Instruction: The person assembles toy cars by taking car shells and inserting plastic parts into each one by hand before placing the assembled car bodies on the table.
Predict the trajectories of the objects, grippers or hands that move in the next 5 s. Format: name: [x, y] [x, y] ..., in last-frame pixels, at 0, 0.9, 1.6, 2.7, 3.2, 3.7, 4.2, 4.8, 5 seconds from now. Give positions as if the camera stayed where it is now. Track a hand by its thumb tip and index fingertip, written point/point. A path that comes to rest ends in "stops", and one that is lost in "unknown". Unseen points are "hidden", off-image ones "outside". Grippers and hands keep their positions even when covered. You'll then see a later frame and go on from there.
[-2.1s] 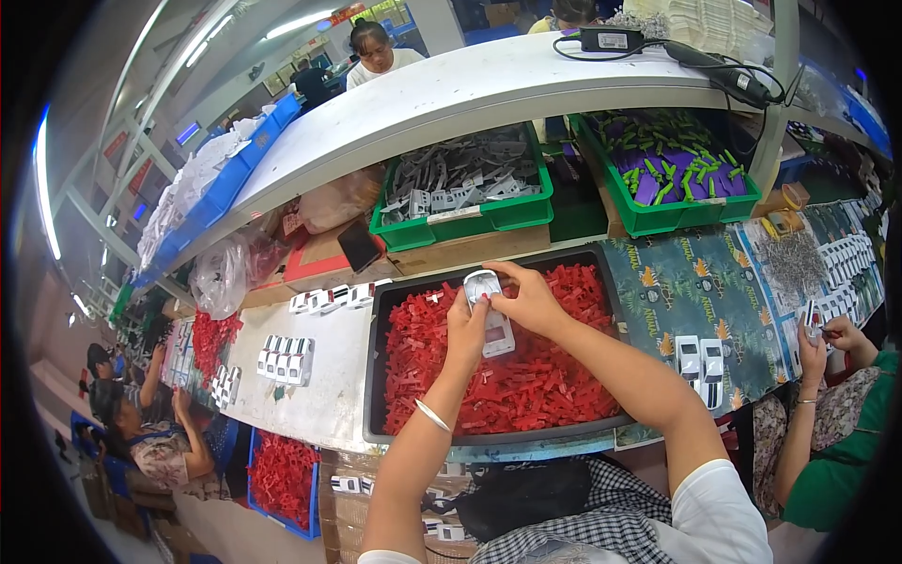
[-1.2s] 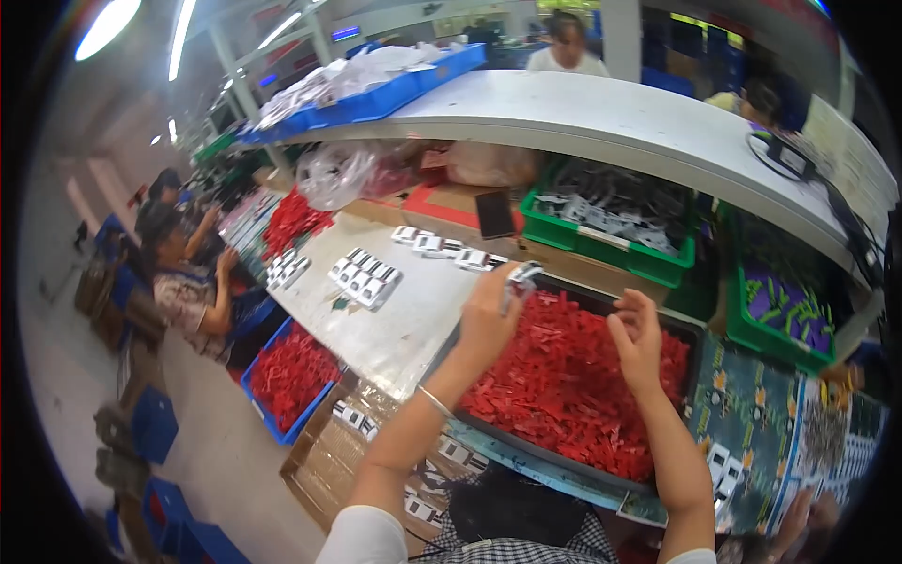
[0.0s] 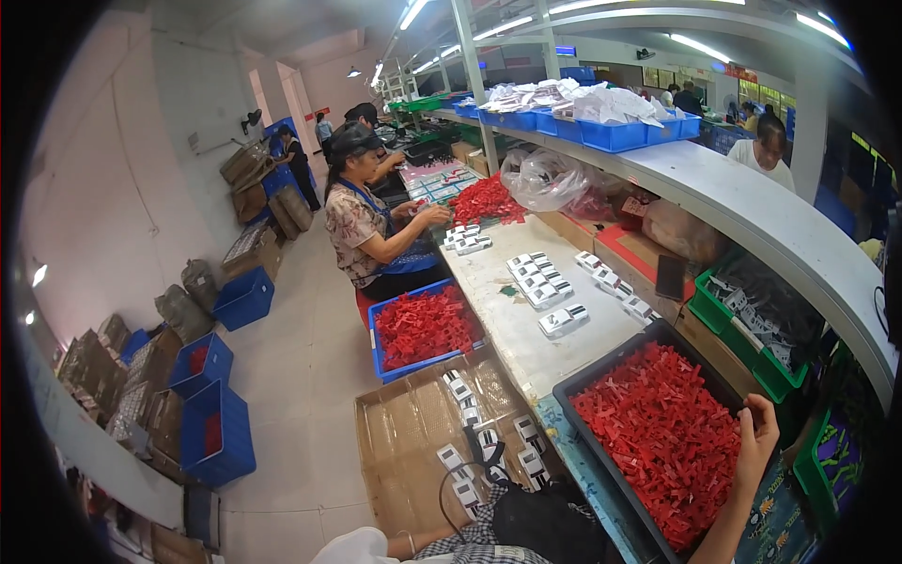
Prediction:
white toy car shell: hidden outside outside [677, 381] [702, 364] [691, 372] [700, 390] [694, 394] [691, 401]
small red plastic part: hidden hidden hidden hidden hidden [704, 419] [694, 396] [702, 389] [702, 389]
left hand: [436, 530]/[444, 528] [455, 529]/[463, 525] [459, 525]/[468, 520] [673, 384]/[683, 380] [692, 346]/[710, 357] [692, 350]/[707, 364] [692, 370]/[703, 383] stops
right hand: [745, 413]/[747, 404] outside outside [688, 442]/[697, 425] [690, 448]/[692, 441] [704, 425]/[709, 418] [699, 396]/[703, 392] [707, 397]/[715, 387] [697, 403]/[702, 396]

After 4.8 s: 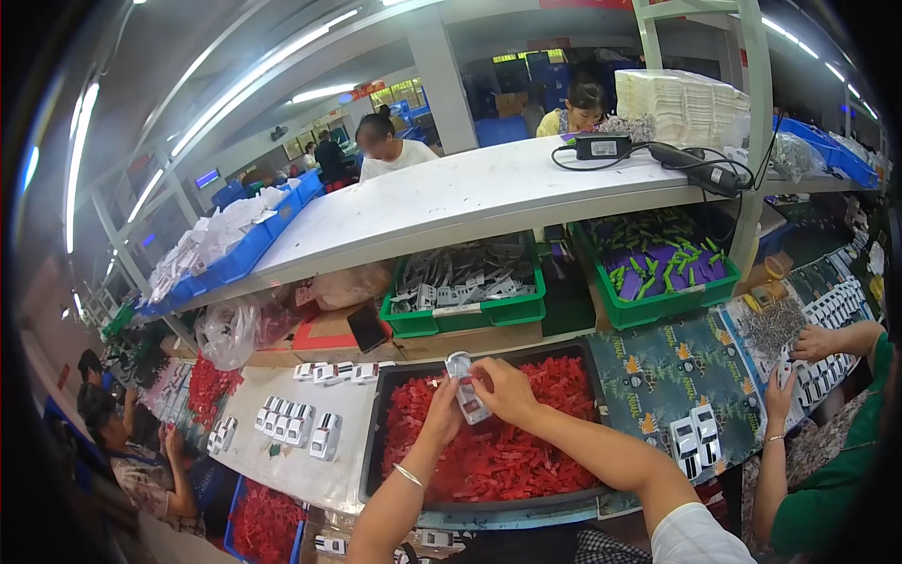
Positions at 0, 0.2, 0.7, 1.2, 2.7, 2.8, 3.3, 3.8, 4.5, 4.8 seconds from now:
white toy car shell: [326, 436] [326, 436] [326, 436] [326, 436] [326, 436] [326, 436] [326, 436] [326, 436] [285, 413] [285, 416]
white toy car shell: [468, 388] [476, 392] [468, 383] [467, 384] [472, 395] [475, 394] [426, 374] [371, 435] [300, 412] [299, 417]
left hand: [452, 377]/[466, 370] [453, 378]/[472, 373] [444, 372]/[465, 364] [447, 374]/[467, 365] [472, 386]/[476, 379] [473, 386]/[478, 379] [429, 386]/[423, 367] [377, 446]/[369, 426] [316, 419]/[295, 409] [376, 430]/[356, 407]
right hand: [478, 381]/[476, 369] [477, 391]/[474, 384] [474, 391]/[467, 374] [477, 391]/[476, 385] [477, 383]/[480, 366] [478, 383]/[482, 366] [480, 381]/[480, 359] [479, 395]/[471, 387] [484, 399]/[477, 391] [630, 386]/[631, 371]

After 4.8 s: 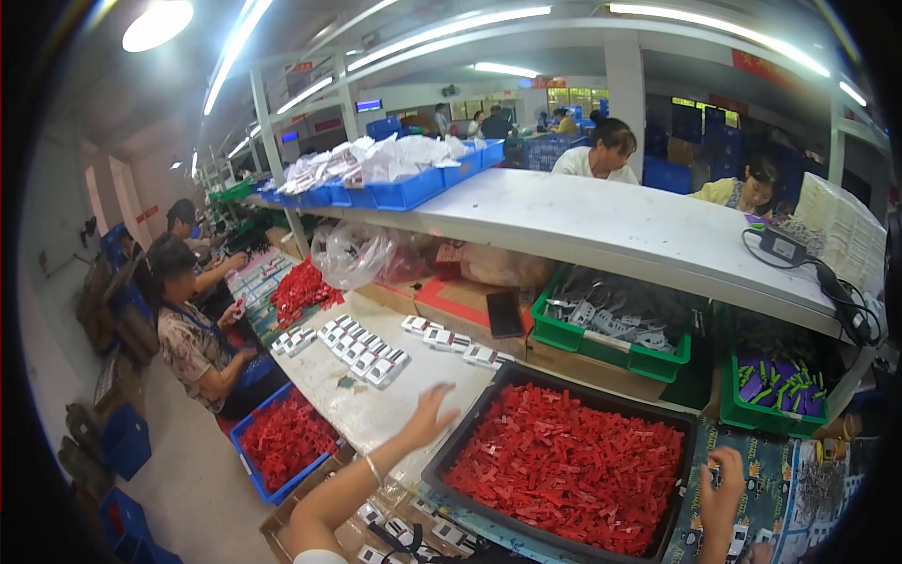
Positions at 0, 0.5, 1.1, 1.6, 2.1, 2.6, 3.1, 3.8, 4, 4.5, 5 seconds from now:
white toy car shell: [726, 551] [726, 551] [694, 556] [696, 490] [584, 396] [592, 407] [604, 407] [614, 404] [615, 405] stops
left hand: [456, 413]/[449, 384] [460, 436]/[462, 414] [517, 464]/[532, 436] [617, 501]/[654, 470] [580, 386]/[589, 388] [587, 385]/[602, 393] [591, 398]/[601, 399] [579, 394]/[591, 390] stops
right hand: [704, 477]/[713, 463] [674, 545]/[696, 528] outside/[667, 549] [650, 518]/[665, 488] [632, 465]/[630, 455] [602, 407]/[607, 398] [600, 426]/[598, 416] [590, 427]/[591, 418] [592, 428]/[592, 422] [595, 420]/[594, 412] [599, 411]/[601, 405]

